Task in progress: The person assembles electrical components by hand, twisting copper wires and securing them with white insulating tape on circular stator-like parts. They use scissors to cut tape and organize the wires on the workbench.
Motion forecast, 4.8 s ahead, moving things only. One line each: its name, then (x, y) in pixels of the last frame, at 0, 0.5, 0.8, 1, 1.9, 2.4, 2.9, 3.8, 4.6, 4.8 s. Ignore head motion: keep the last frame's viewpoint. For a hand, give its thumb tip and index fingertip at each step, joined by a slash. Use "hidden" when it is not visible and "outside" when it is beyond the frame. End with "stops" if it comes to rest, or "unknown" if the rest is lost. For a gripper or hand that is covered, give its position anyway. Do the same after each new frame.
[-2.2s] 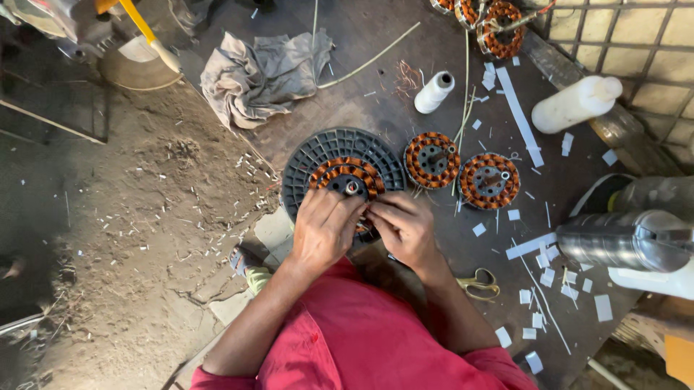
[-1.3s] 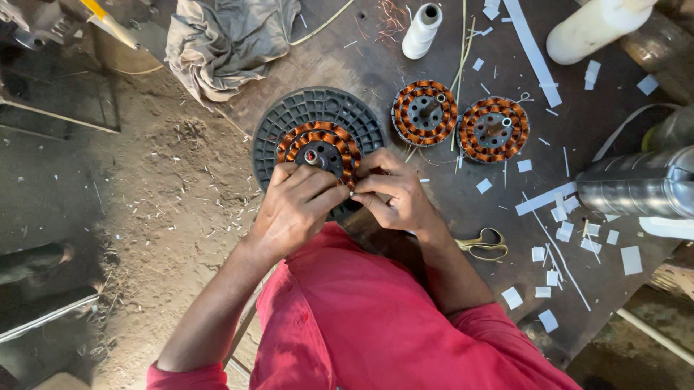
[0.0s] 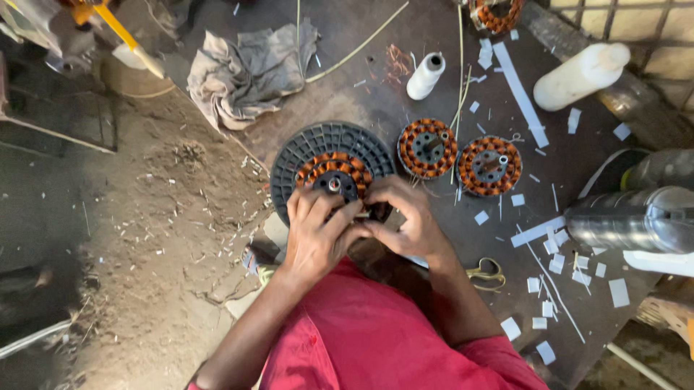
copper-wound stator with lead wires: (334, 192) (337, 200) (334, 203) (334, 201) (328, 200) (338, 202) (336, 207) (334, 211) (337, 208) (330, 207)
left hand: (363, 231)/(352, 209) (322, 270)/(324, 268) (324, 254)/(328, 248) (323, 247)/(325, 235) (296, 259)/(255, 183) (351, 244)/(302, 181) (343, 202)/(334, 188) (346, 192)/(330, 186) (329, 171)/(334, 182) (327, 176)/(332, 184)
right hand: (367, 224)/(372, 200) (372, 225)/(371, 200) (373, 225)/(370, 203) (372, 222)/(369, 200) (357, 208)/(361, 197) (358, 210)/(360, 205) (366, 205)/(367, 205) (348, 208)/(359, 201) (348, 213)/(352, 205) (348, 212)/(352, 206)

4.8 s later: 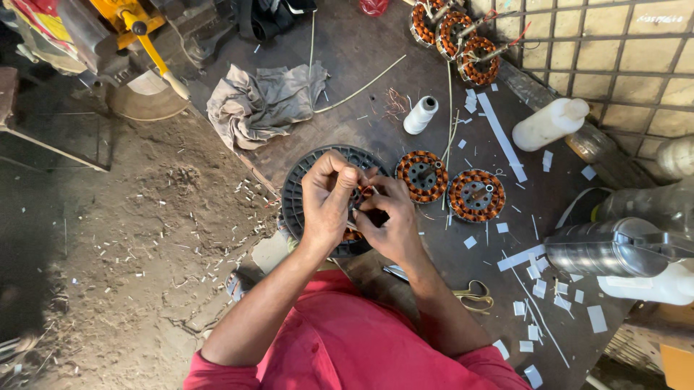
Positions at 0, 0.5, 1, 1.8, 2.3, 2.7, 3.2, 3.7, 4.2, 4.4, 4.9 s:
left hand: (351, 168)/(352, 179) (356, 183)/(357, 182) (360, 178)/(354, 184) (355, 183)/(356, 190) (353, 179)/(353, 188) (349, 175)/(350, 186) (351, 177)/(352, 187) (360, 169)/(349, 182) (335, 181)/(324, 169) (352, 211)/(336, 177) (349, 201)/(358, 183)
right hand: (359, 215)/(363, 209) (356, 229)/(364, 218) (367, 221)/(364, 213) (362, 216)/(368, 211) (363, 215)/(367, 209) (361, 217)/(365, 208) (365, 211)/(367, 204) (361, 218)/(365, 202) (373, 215)/(382, 198) (381, 201)/(378, 181) (367, 218)/(374, 201)

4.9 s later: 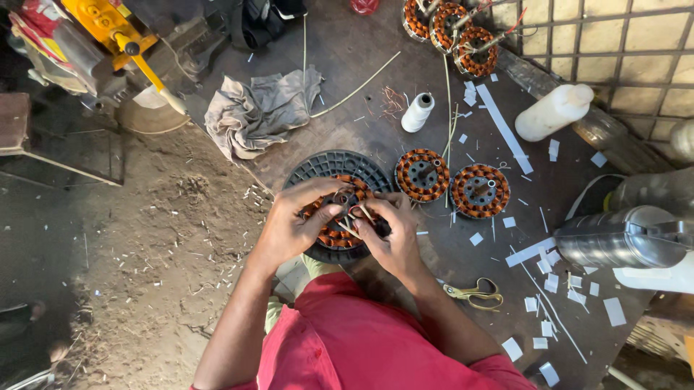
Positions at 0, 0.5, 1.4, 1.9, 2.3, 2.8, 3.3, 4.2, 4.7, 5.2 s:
left hand: (336, 209)/(343, 191) (329, 204)/(341, 197) (339, 209)/(341, 197) (337, 215)/(347, 203) (340, 209)/(344, 201) (333, 200)/(341, 192) (341, 218)/(343, 201) (351, 220)/(340, 207) (305, 188)/(301, 188) (361, 218)/(356, 193)
right hand: (358, 224)/(363, 207) (359, 228)/(362, 209) (355, 216)/(356, 199) (358, 217)/(356, 200) (358, 222)/(357, 204) (355, 223)/(355, 213) (360, 227)/(352, 216) (352, 223)/(353, 216) (352, 226)/(352, 217) (356, 220)/(355, 212)

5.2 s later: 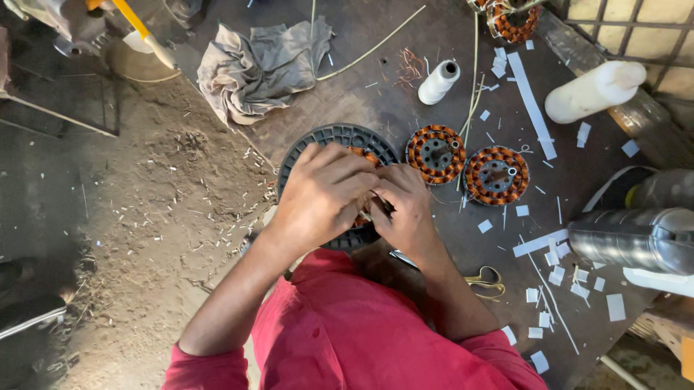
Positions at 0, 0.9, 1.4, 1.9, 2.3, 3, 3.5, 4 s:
left hand: (374, 196)/(372, 168) (341, 183)/(345, 168) (344, 182)/(351, 167) (343, 186)/(348, 168) (348, 181)/(350, 173) (357, 186)/(352, 179) stops

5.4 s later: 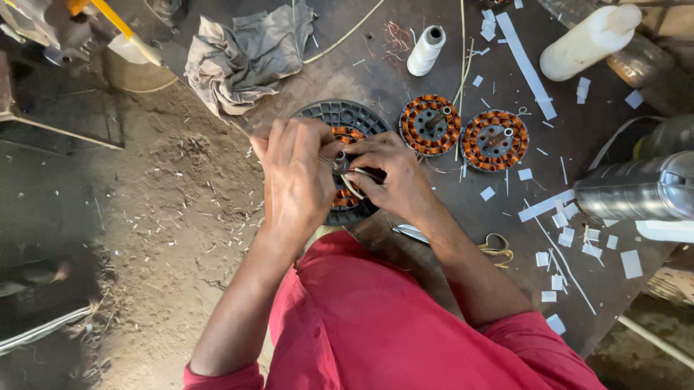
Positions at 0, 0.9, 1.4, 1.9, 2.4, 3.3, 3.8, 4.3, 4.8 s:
left hand: (324, 145)/(324, 133) (329, 144)/(325, 150) (331, 148)/(328, 156) (343, 162)/(337, 168) (346, 160)/(337, 165) (339, 151)/(327, 151) (336, 147)/(322, 145) (338, 160)/(326, 152) (324, 194)/(300, 149)
right hand: (350, 177)/(351, 165) (355, 173)/(357, 167) (356, 174)/(360, 168) (350, 182)/(359, 179) (347, 174)/(355, 174) (345, 188)/(355, 179) (345, 187)/(355, 168) stops

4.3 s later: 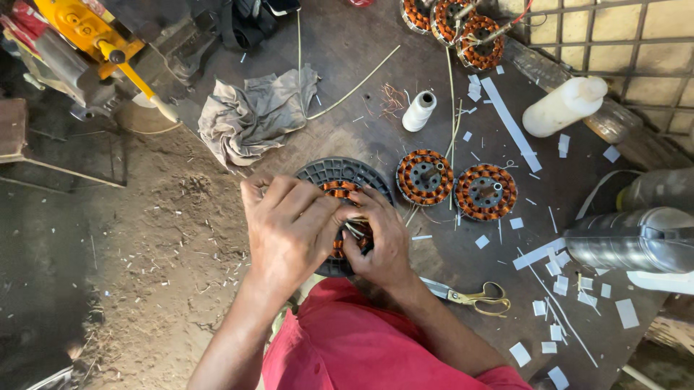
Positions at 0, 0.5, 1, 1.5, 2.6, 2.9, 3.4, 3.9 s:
copper-wound stator with lead wires: (340, 220) (342, 220) (330, 199) (327, 192) stops
black ribbed plastic disc: (339, 216) (339, 216) (331, 196) (321, 187) (327, 193) stops
white thread spool: (419, 112) (419, 112) (419, 112) (419, 112) (456, 185) (463, 256) (535, 227) (644, 276)
left hand: (345, 211)/(335, 204) (331, 241)/(312, 202) (342, 249)/(281, 188) (329, 234)/(280, 181) (360, 252)/(327, 222) (410, 263)/(409, 232) (373, 265)/(374, 269) (347, 275)/(349, 278)
right hand: (350, 232)/(354, 210) (348, 232)/(357, 214) (338, 213)/(349, 195) (423, 261)/(423, 247) (489, 200)/(496, 189) (495, 265)/(508, 256) (558, 236)/(571, 207) (672, 259)/(654, 228)

